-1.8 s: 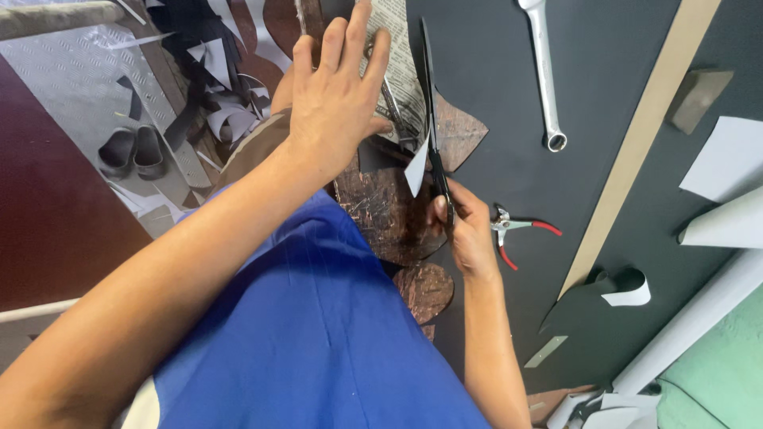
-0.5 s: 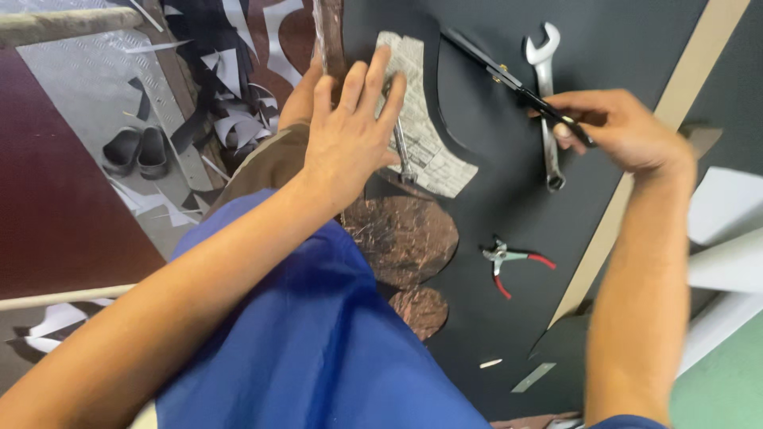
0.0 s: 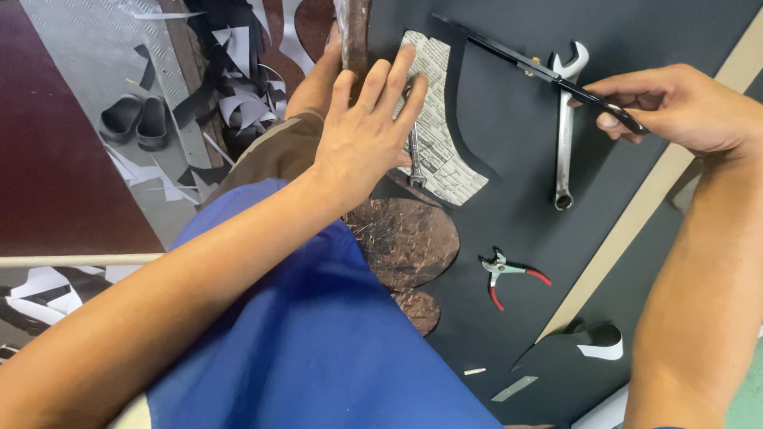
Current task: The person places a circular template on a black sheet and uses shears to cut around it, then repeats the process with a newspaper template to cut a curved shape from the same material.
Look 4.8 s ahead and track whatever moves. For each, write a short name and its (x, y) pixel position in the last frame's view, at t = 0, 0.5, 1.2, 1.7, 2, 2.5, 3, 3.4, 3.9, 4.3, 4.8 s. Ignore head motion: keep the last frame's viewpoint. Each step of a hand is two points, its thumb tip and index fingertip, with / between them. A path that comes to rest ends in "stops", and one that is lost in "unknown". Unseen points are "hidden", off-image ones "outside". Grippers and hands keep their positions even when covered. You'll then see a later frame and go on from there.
large black-handled shears: (551, 77) (490, 44) (409, 225) (393, 216) (387, 213) (381, 211) (377, 201) (372, 188) (366, 178) (370, 154) (370, 134)
left hand: (400, 159)/(421, 74) (399, 158)/(420, 74) (319, 88)/(322, 69) (361, 111)/(360, 113) (366, 105)/(365, 102) (364, 102)/(363, 100) (367, 103)/(366, 104) (368, 102)/(363, 103) (367, 95)/(365, 98) (367, 96)/(366, 98) (355, 103)/(355, 104)
right hand: (614, 116)/(585, 97) (547, 86)/(524, 64) (429, 268)/(415, 256) (404, 272)/(393, 250) (395, 267)/(385, 246) (387, 267)/(377, 245) (377, 257)/(368, 236) (366, 248)/(360, 225) (358, 234)/(352, 211) (353, 218)/(348, 195) (353, 201)/(351, 178)

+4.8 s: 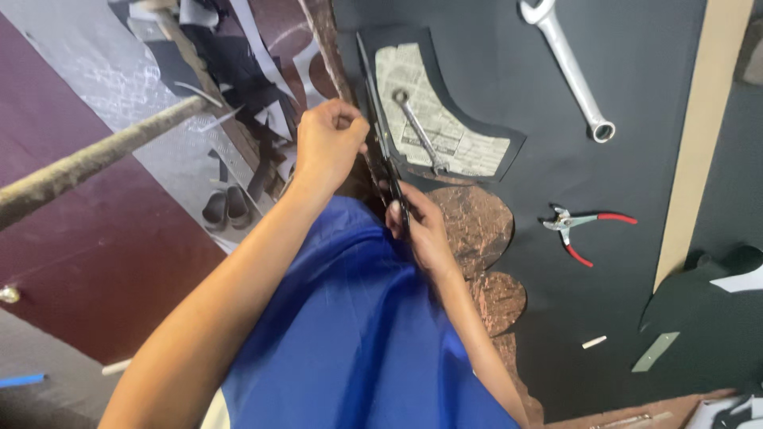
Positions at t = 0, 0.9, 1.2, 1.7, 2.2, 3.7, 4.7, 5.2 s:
large black-handled shears: (384, 141) (505, 223) (617, 241) (570, 253) (594, 277) (628, 313) (616, 292) (615, 302)
curved newspaper template: (429, 123) (429, 123) (429, 123) (429, 123) (429, 123) (476, 172) (455, 159) (439, 147)
curved black sheet piece: (455, 114) (455, 114) (455, 114) (455, 114) (455, 114) (503, 226) (500, 211) (484, 206)
small silver wrench: (420, 131) (420, 131) (420, 131) (420, 131) (442, 112) (543, 92) stops
left hand: (361, 120)/(362, 121) (255, 152)/(247, 156) (404, 133)/(425, 124) (449, 124)/(470, 109) (446, 112)/(452, 108) (504, 195)/(489, 158) (481, 258)/(511, 234) (458, 260)/(499, 232)
right hand: (391, 203)/(385, 185) (505, 254)/(497, 233) (573, 270)/(574, 260) (533, 282)/(535, 270) (555, 296)/(554, 287) (507, 267)/(522, 244) (563, 300)/(590, 302) (558, 306)/(567, 307)

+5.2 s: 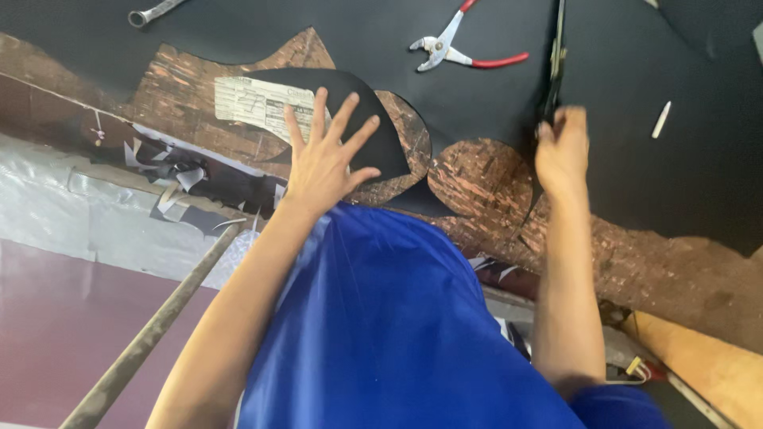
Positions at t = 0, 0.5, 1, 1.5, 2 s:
large black-handled shears: (557, 66) (435, 225) (428, 213) (420, 204) (418, 199)
right hand: (542, 127)/(552, 119) (461, 278)/(454, 260) (443, 263)/(440, 245) (434, 254)/(432, 235) (435, 247)/(435, 227)

